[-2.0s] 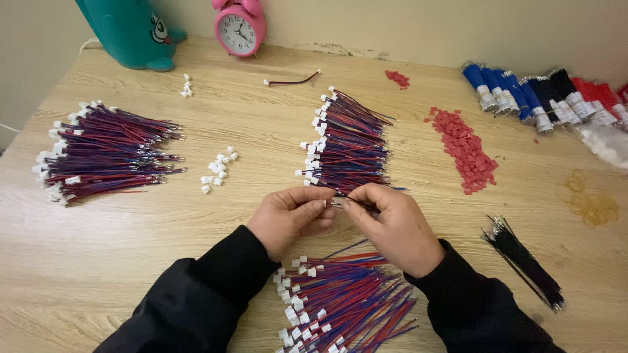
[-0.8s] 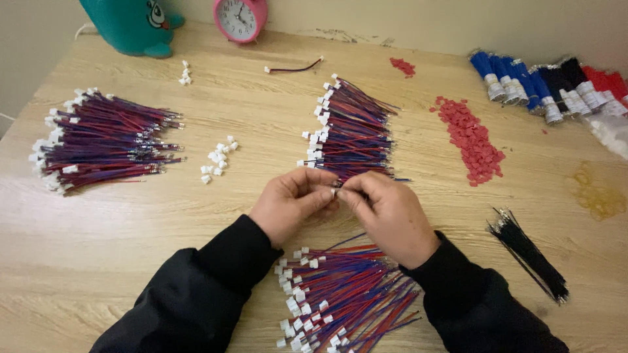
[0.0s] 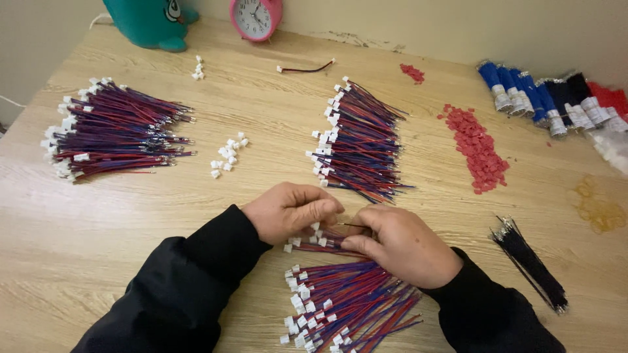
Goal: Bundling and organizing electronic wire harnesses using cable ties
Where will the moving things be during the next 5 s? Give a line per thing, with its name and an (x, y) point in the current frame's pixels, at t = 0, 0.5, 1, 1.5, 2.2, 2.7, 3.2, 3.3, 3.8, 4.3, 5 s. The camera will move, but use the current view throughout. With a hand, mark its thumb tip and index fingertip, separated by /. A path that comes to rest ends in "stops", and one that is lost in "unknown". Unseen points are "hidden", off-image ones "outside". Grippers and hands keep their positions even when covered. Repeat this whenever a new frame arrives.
pile of black wires: (530, 264) (530, 264) (530, 264) (530, 264) (530, 264) (530, 264) (530, 264) (530, 264) (531, 263) (543, 272) (547, 277)
small bunch of black wires: hidden hidden hidden hidden hidden hidden hidden hidden hidden (555, 243) (580, 241)
red and blue wire harness with white plug: (334, 233) (356, 229) (341, 195) (342, 194) (343, 195) (344, 198) (348, 191) (364, 189) (372, 197) stops
single black wire: (357, 226) (363, 196) (350, 191) (348, 189) (349, 189) (349, 193) hidden hidden hidden hidden hidden
left hand: (333, 206)/(340, 216) (332, 209)/(340, 200) (329, 197)/(333, 183) (331, 196)/(336, 184) (332, 197)/(336, 185) (333, 201)/(337, 189) (335, 196)/(341, 184) (329, 188)/(342, 176) (325, 190)/(331, 175) (455, 273)/(478, 264) (525, 289)/(539, 253)
right hand: (343, 244)/(361, 240) (369, 201)/(364, 205) (361, 195)/(357, 193) (358, 192)/(355, 196) (357, 191)/(353, 197) (355, 193)/(353, 200) (359, 190)/(355, 194) (388, 193)/(387, 178) (513, 262)/(530, 255) (554, 250)/(564, 257) (575, 244)/(559, 244)

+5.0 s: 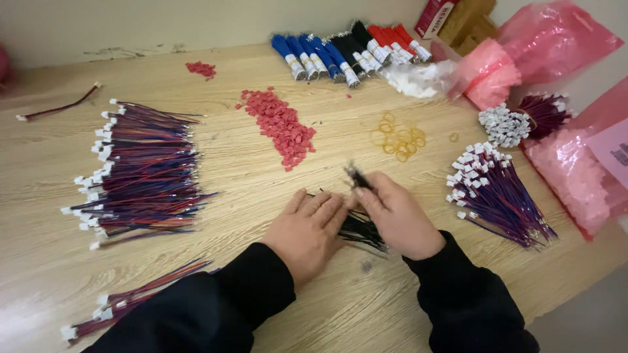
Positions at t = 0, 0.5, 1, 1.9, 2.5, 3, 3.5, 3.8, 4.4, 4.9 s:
pile of black wires: (353, 227) (344, 225) (338, 233) stops
small bunch of black wires: (365, 183) (446, 187) (307, 211) (113, 252) (129, 251) (121, 247) (118, 229) (118, 225) stops
red and blue wire harness with white plug: hidden hidden hidden hidden (152, 284) (144, 273) (129, 238) (99, 238) stops
left hand: (346, 245)/(347, 206) (328, 223)/(336, 207) (151, 236)/(123, 166) (45, 230)/(87, 182) (112, 305)/(113, 291) (94, 270)/(100, 256) (99, 228)/(114, 233) (79, 219)/(101, 235) (78, 222)/(95, 238) (79, 221)/(95, 239)
right hand: (361, 188)/(354, 193) (499, 172)/(469, 145) (305, 204)/(298, 203) (73, 266)/(86, 265) (106, 259)/(125, 267) (95, 265)/(96, 261) (96, 241)/(105, 233) (95, 240)/(107, 230) (97, 234)/(108, 228) (95, 232)/(110, 226)

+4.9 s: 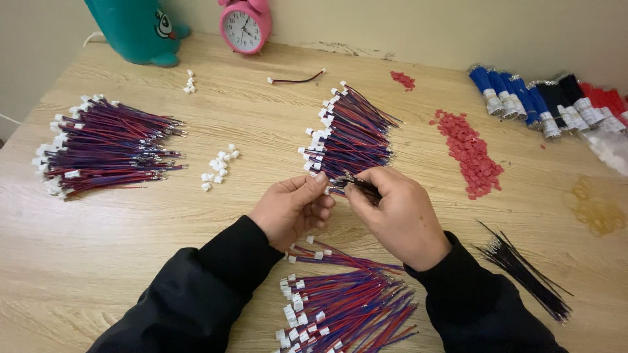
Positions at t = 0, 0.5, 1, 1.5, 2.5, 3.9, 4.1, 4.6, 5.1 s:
small bunch of black wires: (366, 188) (363, 190) (358, 191) (361, 189) (458, 133) (353, 197) (359, 194) stops
red and blue wire harness with white plug: hidden hidden hidden hidden hidden (349, 231) (346, 219) (333, 201) (334, 201)
left hand: (325, 174)/(326, 191) (329, 176)/(328, 192) (330, 174)/(329, 189) (330, 179)/(334, 186) (322, 185)/(321, 162) (327, 198)/(328, 197) (327, 199)/(329, 195) (321, 198)/(328, 188) (323, 198)/(329, 188)
right hand: (349, 188)/(354, 187) (347, 192)/(352, 190) (347, 192)/(348, 188) (348, 187)/(351, 188) (438, 128)/(426, 131) (346, 201)/(342, 200) (347, 196)/(341, 195) (347, 199)/(349, 198) (348, 198)/(347, 202)

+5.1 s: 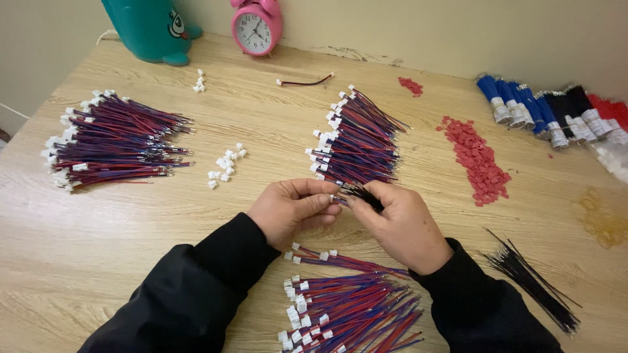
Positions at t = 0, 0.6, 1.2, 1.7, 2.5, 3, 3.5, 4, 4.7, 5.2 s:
small bunch of black wires: (367, 197) (363, 201) (437, 161) (382, 175) (354, 172) (353, 195) (364, 193) (367, 193) (365, 194) (362, 195)
red and blue wire harness with white plug: (341, 201) (341, 202) (361, 206) (366, 209) hidden hidden hidden hidden hidden hidden
red and blue wire harness with white plug: hidden hidden hidden (366, 258) (354, 240) (347, 213) (343, 207) (337, 199) stops
left hand: (328, 199)/(335, 190) (331, 201)/(337, 193) (325, 198)/(335, 180) (327, 264)/(323, 249) (329, 228)/(332, 213) (335, 207)/(333, 197) (332, 200)/(330, 193) (324, 194)/(328, 182) stops
right hand: (354, 200)/(354, 204) (351, 205)/(350, 204) (415, 151)/(402, 152) (376, 179)/(368, 183) (348, 181)/(348, 165) (347, 199)/(341, 203) (351, 195)/(348, 201) (349, 197)/(347, 200) (345, 195)/(350, 197) (346, 198)/(352, 195)

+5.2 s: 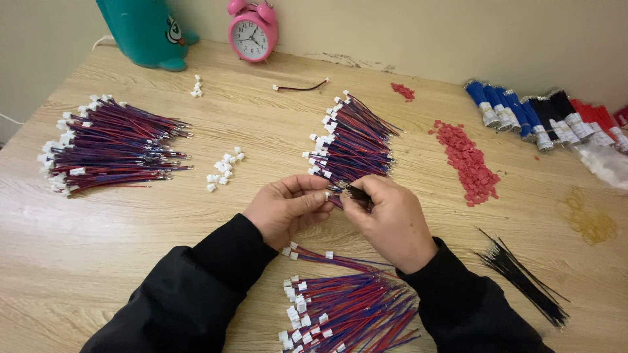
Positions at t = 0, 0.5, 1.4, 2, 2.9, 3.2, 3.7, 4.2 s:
small bunch of black wires: (359, 195) (356, 195) (371, 173) (355, 199) (366, 196) (363, 197) (362, 199) (357, 203)
red and blue wire harness with white plug: (336, 199) (337, 200) (347, 209) hidden hidden hidden hidden hidden
red and blue wire harness with white plug: hidden hidden (375, 258) (343, 212) (337, 201) stops
left hand: (324, 196)/(326, 185) (328, 196)/(330, 186) (339, 264)/(335, 251) (334, 202)/(332, 196) (324, 197)/(330, 191) (324, 199)/(329, 190) (327, 202)/(331, 191) (330, 206)/(335, 197)
right hand: (343, 198)/(349, 196) (342, 197)/(339, 195) (364, 183)/(357, 187) (348, 203)/(344, 207) (348, 199)/(345, 200) (348, 203)/(347, 203) stops

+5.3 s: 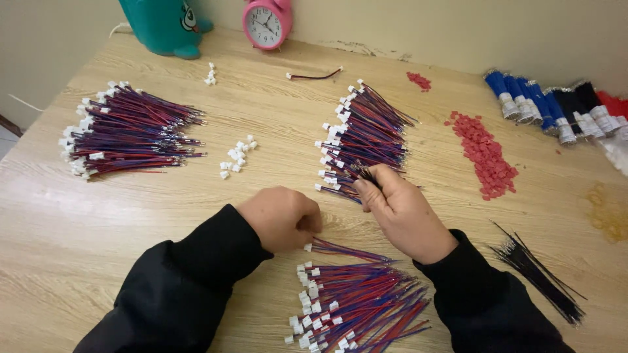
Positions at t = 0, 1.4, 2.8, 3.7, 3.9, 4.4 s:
small bunch of black wires: (366, 176) (369, 187) (365, 190) (367, 187) (367, 187) (364, 191)
red and blue wire harness with white plug: (345, 248) (347, 201) (344, 191) stops
left hand: (310, 239)/(313, 230) (338, 195)/(339, 188) (330, 185)/(337, 181) (330, 186)/(337, 180) (331, 186)/(338, 182) (337, 189)/(341, 184)
right hand: (362, 180)/(358, 191) (354, 194)/(349, 189) stops

